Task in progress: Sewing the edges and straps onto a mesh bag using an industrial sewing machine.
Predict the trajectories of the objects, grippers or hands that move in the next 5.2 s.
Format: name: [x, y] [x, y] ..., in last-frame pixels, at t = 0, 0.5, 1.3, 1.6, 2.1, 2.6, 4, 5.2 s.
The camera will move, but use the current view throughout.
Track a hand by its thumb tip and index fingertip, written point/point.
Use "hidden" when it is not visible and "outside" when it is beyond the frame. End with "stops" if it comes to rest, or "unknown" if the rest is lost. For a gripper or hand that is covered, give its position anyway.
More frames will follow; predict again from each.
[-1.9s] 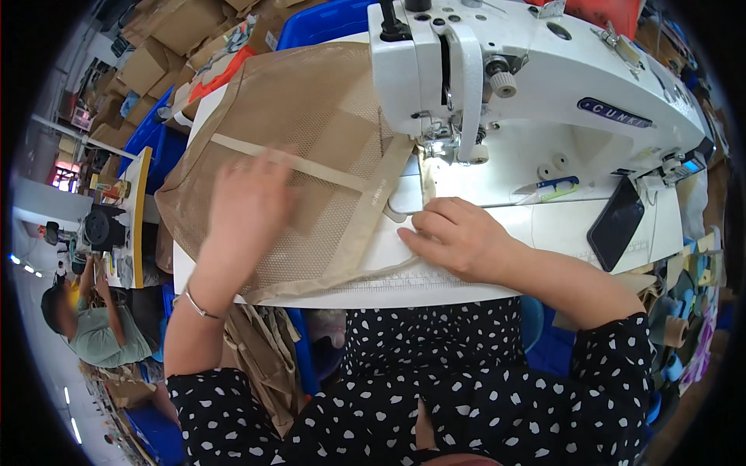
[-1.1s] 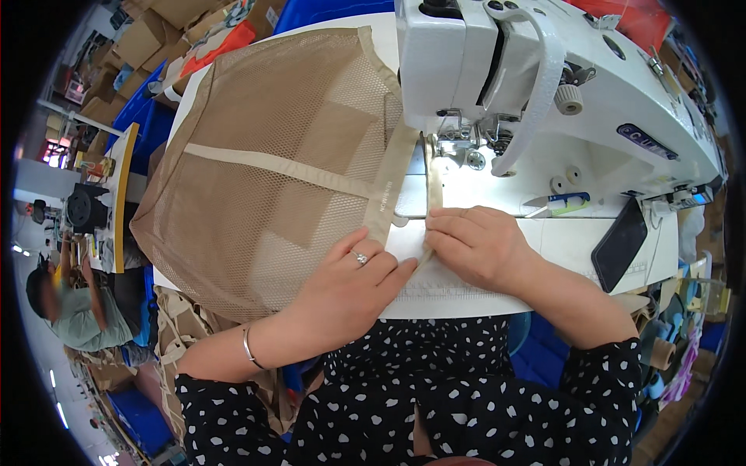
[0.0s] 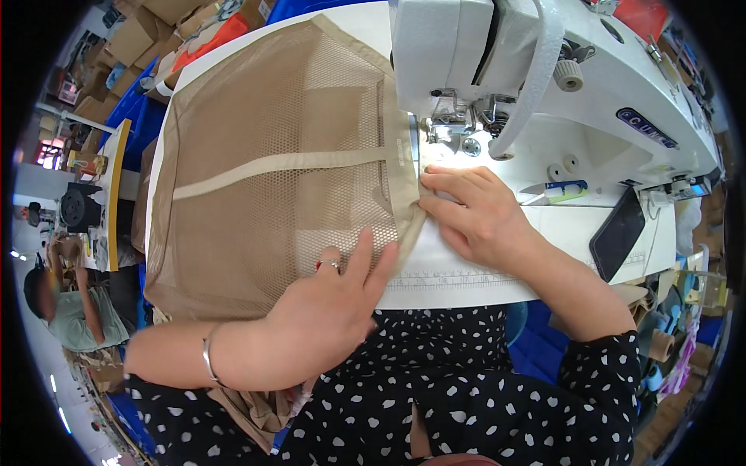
tan mesh bag with straps: [282, 175] [283, 212] [285, 229] [290, 235] [286, 236] [274, 193] [269, 214] [258, 181]
left hand: [357, 304]/[388, 245] [387, 292]/[414, 224] [400, 240]/[424, 181] [403, 211]/[421, 171] [385, 188]/[399, 146] [348, 315]/[337, 257] [322, 334]/[332, 321] [397, 190]/[426, 168]
right hand: [446, 218]/[426, 204] [442, 207]/[435, 185] [451, 194]/[437, 170] [451, 195]/[437, 166] [440, 215]/[419, 176] [429, 195]/[419, 177] [430, 257]/[415, 235] [438, 239]/[430, 217]

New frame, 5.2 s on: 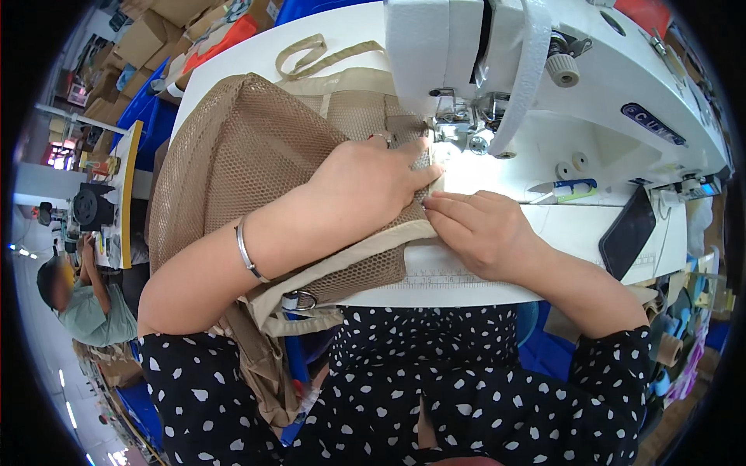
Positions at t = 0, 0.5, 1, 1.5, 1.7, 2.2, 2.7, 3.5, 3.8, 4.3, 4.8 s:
tan mesh bag with straps: [268, 181] [270, 172] [271, 205] [270, 179] [265, 168] [266, 153] [264, 151] [271, 156] [271, 149] [268, 137] [275, 126]
left hand: [405, 189]/[434, 167] [393, 188]/[419, 165] [385, 304]/[405, 268] [383, 251]/[419, 198] [387, 234]/[421, 184] [383, 226]/[401, 186] [405, 196]/[419, 164] [388, 264]/[398, 218] [391, 253]/[422, 215] [411, 224]/[426, 185] [399, 208]/[417, 178]
right hand: [445, 237]/[438, 216] [442, 203]/[432, 178] [437, 228]/[435, 209] [453, 230]/[450, 215] [453, 218]/[447, 202] [447, 187]/[443, 170] [447, 231]/[442, 218] [447, 195]/[438, 186] [446, 194]/[440, 176] [444, 196]/[441, 176] [433, 227]/[431, 206]

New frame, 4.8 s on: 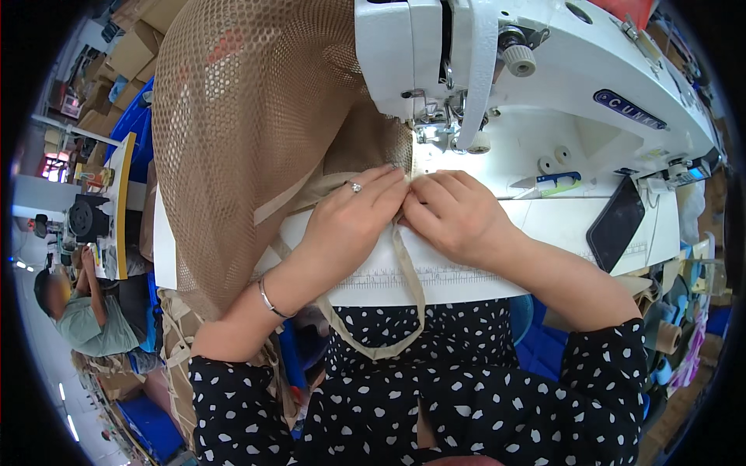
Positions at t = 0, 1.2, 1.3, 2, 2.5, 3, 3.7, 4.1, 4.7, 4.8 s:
tan mesh bag with straps: [262, 134] [252, 119] [252, 122] [266, 116] [263, 109] [274, 124] [273, 132] [271, 130] [263, 108] [263, 108]
left hand: [384, 210]/[400, 179] [393, 199]/[418, 175] [394, 198]/[417, 172] [419, 254]/[428, 199] [416, 277]/[439, 234] [414, 314]/[427, 253] [389, 307]/[416, 273] [381, 284]/[415, 251] [313, 216]/[320, 191] [312, 220]/[317, 203]
right hand: [418, 226]/[415, 206] [434, 221]/[428, 207] [433, 214]/[427, 201] [440, 197]/[429, 176] [441, 198]/[430, 183] [440, 199]/[419, 175] [442, 199]/[419, 180] [442, 201]/[414, 183] [440, 206]/[415, 190] [440, 206]/[415, 190]

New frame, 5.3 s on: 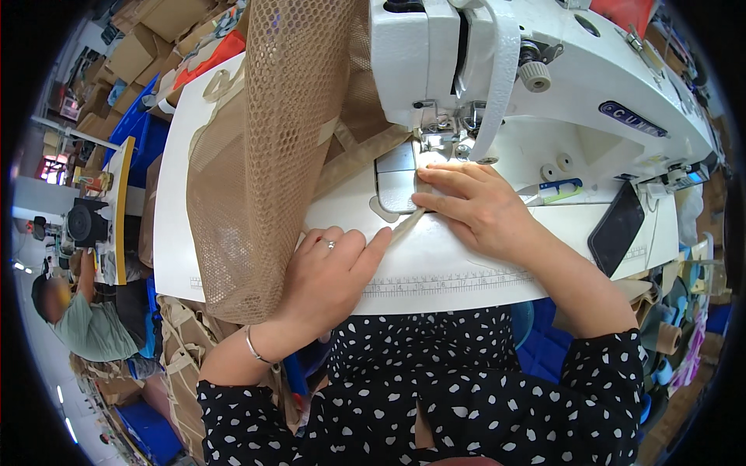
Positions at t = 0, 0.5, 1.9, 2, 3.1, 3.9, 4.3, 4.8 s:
tan mesh bag with straps: [280, 151] [288, 155] [274, 167] [266, 180] [264, 246] [281, 245] [282, 238] [287, 236]
left hand: [362, 266]/[385, 230] [394, 247]/[414, 215] [298, 281]/[326, 238] [304, 291]/[333, 248] [378, 327]/[407, 271] [423, 277]/[426, 225] [396, 245]/[423, 212] [415, 245]/[429, 193]
right hand: [441, 213]/[416, 198] [445, 206]/[423, 190] [427, 226]/[409, 216] [431, 213]/[414, 202] [442, 196]/[429, 177] [448, 197]/[433, 182] stops

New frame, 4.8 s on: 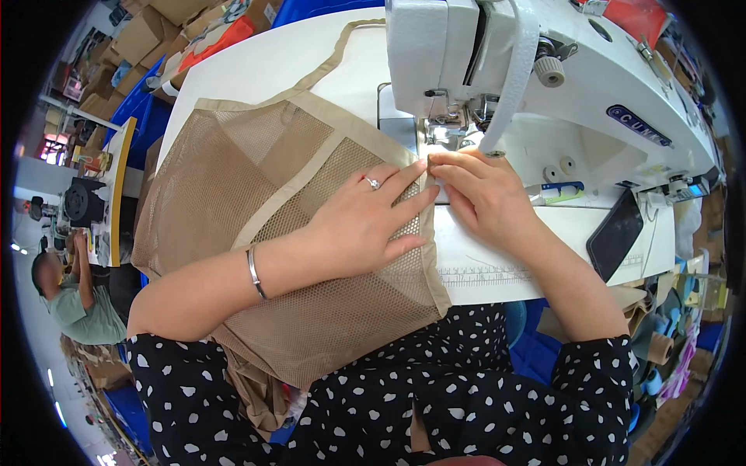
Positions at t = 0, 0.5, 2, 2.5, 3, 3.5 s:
tan mesh bag with straps: [286, 221] [291, 213] [270, 106] [288, 148] [282, 158] [283, 190]
left hand: [415, 237]/[432, 186] [411, 204]/[425, 173] [372, 157]/[397, 129] [342, 242]/[344, 215] [344, 283]/[353, 261] [388, 236]/[410, 195]
right hand: [450, 188]/[436, 172] [452, 186]/[437, 165] [426, 181]/[416, 154] [428, 195]/[410, 173] [437, 191]/[424, 167] [429, 248]/[421, 232]

